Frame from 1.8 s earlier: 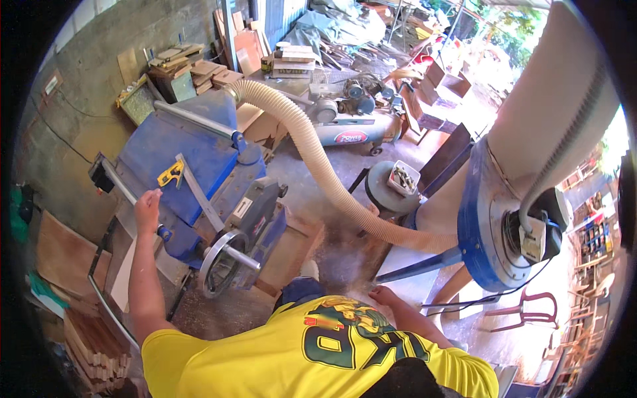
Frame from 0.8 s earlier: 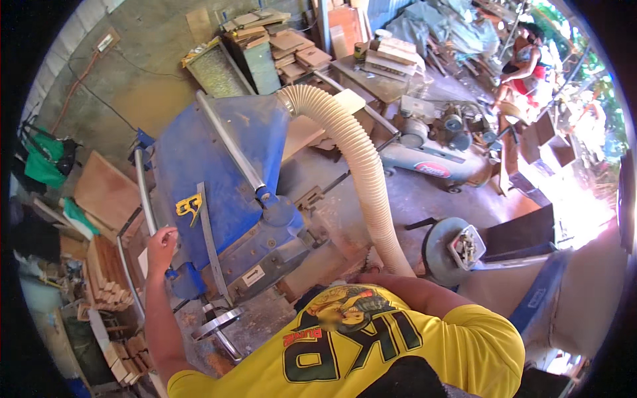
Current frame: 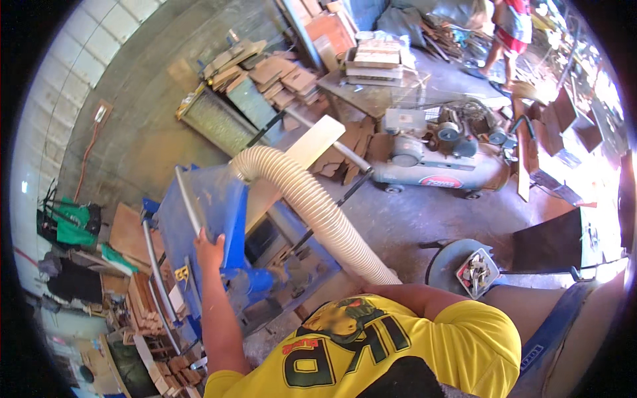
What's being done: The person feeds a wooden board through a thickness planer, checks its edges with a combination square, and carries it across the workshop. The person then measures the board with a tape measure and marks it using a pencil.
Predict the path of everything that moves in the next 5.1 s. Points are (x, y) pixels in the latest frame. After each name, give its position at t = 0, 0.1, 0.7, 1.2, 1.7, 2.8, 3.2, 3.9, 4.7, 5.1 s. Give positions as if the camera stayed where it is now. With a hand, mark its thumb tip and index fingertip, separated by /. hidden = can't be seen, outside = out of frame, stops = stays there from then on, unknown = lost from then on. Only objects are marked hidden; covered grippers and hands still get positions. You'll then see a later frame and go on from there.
long pale wooden board: (262, 197) (262, 197) (262, 197) (262, 197) (262, 197) (262, 197) (302, 149) (307, 143) (308, 145) (312, 139)
right hand: (363, 300)/(365, 297) (369, 295)/(371, 292) (381, 287)/(383, 283) (380, 288)/(381, 285) (386, 291)/(387, 288) (361, 157)/(363, 158) (326, 146)/(341, 131) (337, 134)/(356, 131) (345, 129)/(346, 136) (344, 129)/(345, 134)

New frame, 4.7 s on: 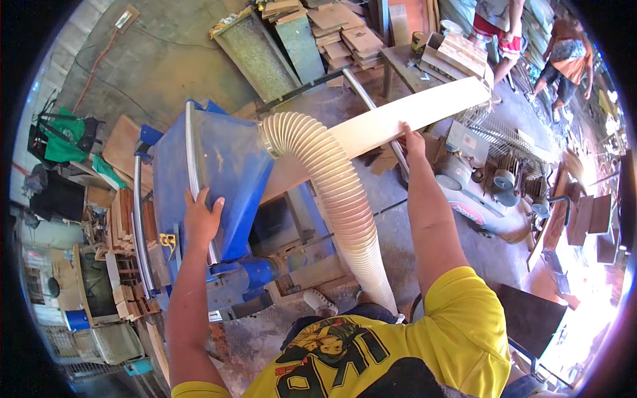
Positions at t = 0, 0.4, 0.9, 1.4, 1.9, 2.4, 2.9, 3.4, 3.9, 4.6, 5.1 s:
long pale wooden board: (366, 132) (374, 129) (378, 127) (380, 126) (387, 123) (419, 127) (485, 141) (440, 124) (135, 335) (138, 283) (150, 237)
yellow combination square with steel rule: (173, 245) (173, 245) (173, 245) (173, 245) (173, 245) (173, 245) (173, 245) (173, 245) (173, 245) (173, 245) (192, 230)
left hand: (221, 199)/(206, 188) (221, 200)/(206, 187) (220, 201)/(205, 188) (221, 201)/(205, 188) (219, 201)/(204, 189) (220, 201)/(205, 189) (225, 196)/(207, 184) (162, 228)/(117, 205) (97, 300)/(89, 288) (130, 319)/(127, 313) (117, 295)/(111, 285)
right hand: (407, 124)/(403, 131) (407, 125)/(405, 129) (406, 122)/(402, 124) (411, 119)/(408, 121) (408, 120)/(407, 119) (462, 130)/(459, 126) (537, 191)/(532, 172) (553, 245)/(552, 224) (374, 312)/(368, 275) (162, 227)/(169, 222) (199, 243)/(214, 236)

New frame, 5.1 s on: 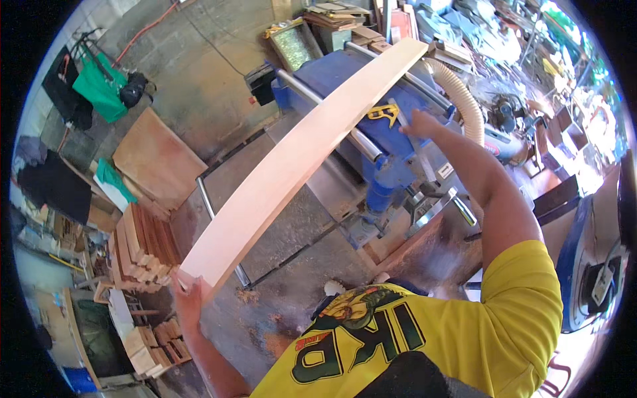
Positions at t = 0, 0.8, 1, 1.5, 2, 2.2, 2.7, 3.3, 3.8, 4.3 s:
long pale wooden board: (302, 151) (306, 156) (288, 169) (266, 196) (269, 204) (269, 204) (271, 205) (268, 201) (272, 199) (274, 199)
yellow combination square with steel rule: (392, 115) (374, 192) (308, 218) (268, 212) (275, 218) (283, 220) (284, 224) stops
left hand: (196, 280)/(176, 269) (250, 181)/(256, 192) (233, 197)/(245, 213) (222, 230)/(235, 248) (223, 233)/(238, 250) (223, 231)/(238, 247) (220, 231)/(235, 244) (212, 228)/(223, 241) (210, 226)/(218, 236) (208, 227)/(212, 233)
right hand: (401, 125)/(415, 117) (393, 211)/(401, 208) (326, 235)/(336, 228) (286, 227)/(298, 212) (285, 231)/(299, 216) (289, 232)/(305, 218) (293, 234)/(303, 219) stops

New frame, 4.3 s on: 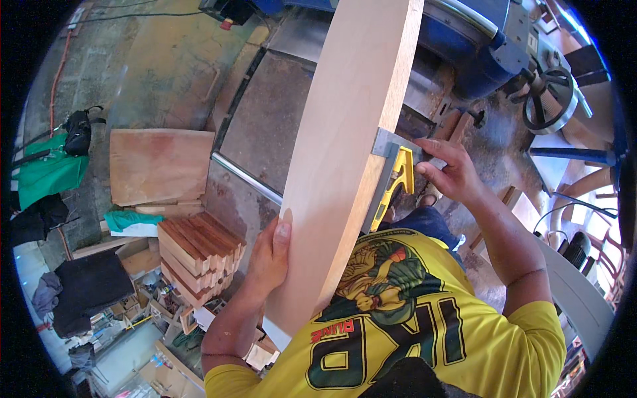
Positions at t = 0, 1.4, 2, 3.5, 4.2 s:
long pale wooden board: (350, 129) (344, 177) (346, 163) (348, 126) (356, 68)
yellow combination square with steel rule: (398, 170) (393, 254) (398, 253) (389, 251) outside
left hand: (282, 225)/(285, 222) (341, 284)/(320, 213) (338, 267)/(341, 214) (309, 241)/(265, 178) (290, 230)/(292, 226)
right hand: (416, 169)/(415, 145) (399, 221)/(395, 197) (396, 219)/(391, 195) (385, 213)/(383, 193) (497, 6)/(497, 4)

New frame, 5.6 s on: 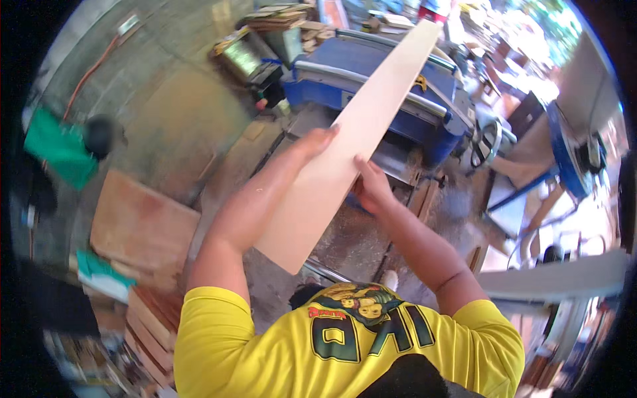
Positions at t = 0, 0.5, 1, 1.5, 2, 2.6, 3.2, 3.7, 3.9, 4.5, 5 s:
long pale wooden board: (358, 134) (354, 136) (363, 125) (334, 111) (335, 113) (332, 116) (333, 115) (329, 119) (328, 122) (301, 159) (301, 156)
yellow combination square with steel rule: (430, 88) (430, 88) (435, 90) (457, 88) (441, 109) (429, 107) (427, 109) (410, 123) (365, 164) (318, 181) (316, 181)
left hand: (338, 129)/(338, 145) (290, 170)/(293, 181) (247, 243)/(246, 245) (239, 206)/(244, 210) (252, 190)/(256, 193) (251, 192)/(257, 196) (252, 193)/(260, 198) (252, 197)/(257, 199) (253, 200)/(255, 202) (250, 215)/(263, 227) (248, 214)/(262, 225)
right hand: (357, 159)/(346, 159) (389, 151)/(390, 161) (441, 105)/(447, 103) (485, 139)/(491, 126) (474, 170)/(485, 153) (468, 168)/(478, 149) (468, 168)/(477, 148) (441, 176)/(449, 160) (390, 204)/(395, 190) (358, 204)/(357, 188) (357, 205)/(355, 188)

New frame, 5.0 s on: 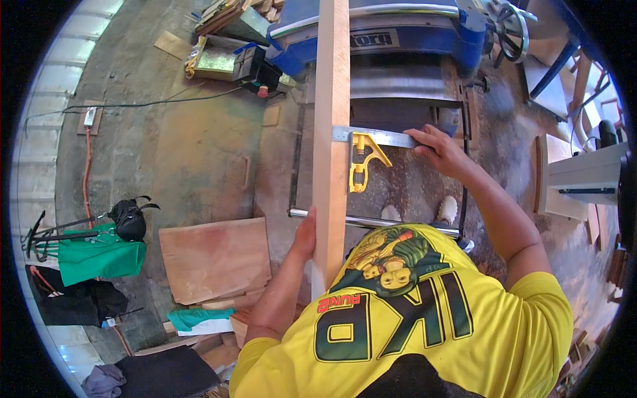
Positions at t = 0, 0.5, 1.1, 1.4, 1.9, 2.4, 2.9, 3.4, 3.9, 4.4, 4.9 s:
long pale wooden board: (331, 121) (331, 122) (329, 116) (337, 99) (342, 87) (343, 64) (345, 49) (349, 50) (365, 76) (417, 166) (417, 200)
yellow combination square with steel rule: (366, 147) (367, 148) (367, 141) outside outside stops
left hand: (309, 208)/(328, 210) (309, 206)/(327, 210) (306, 203)/(324, 208) (303, 208)/(315, 214) (309, 191)/(316, 194) (328, 66)/(343, 75) (281, 82)/(275, 87) (310, 91)/(321, 86) (350, 87)/(384, 86) (369, 111)/(399, 106) (344, 101)/(375, 93)
right hand: (418, 150)/(408, 132) (417, 149)/(407, 131) (419, 140)/(410, 122) (456, 40)/(455, 33) outside (353, 147)/(351, 147) (380, 100)/(377, 106) (383, 111)/(381, 116) (428, 170)/(415, 168) (458, 273)/(450, 258) (454, 313)/(456, 300)

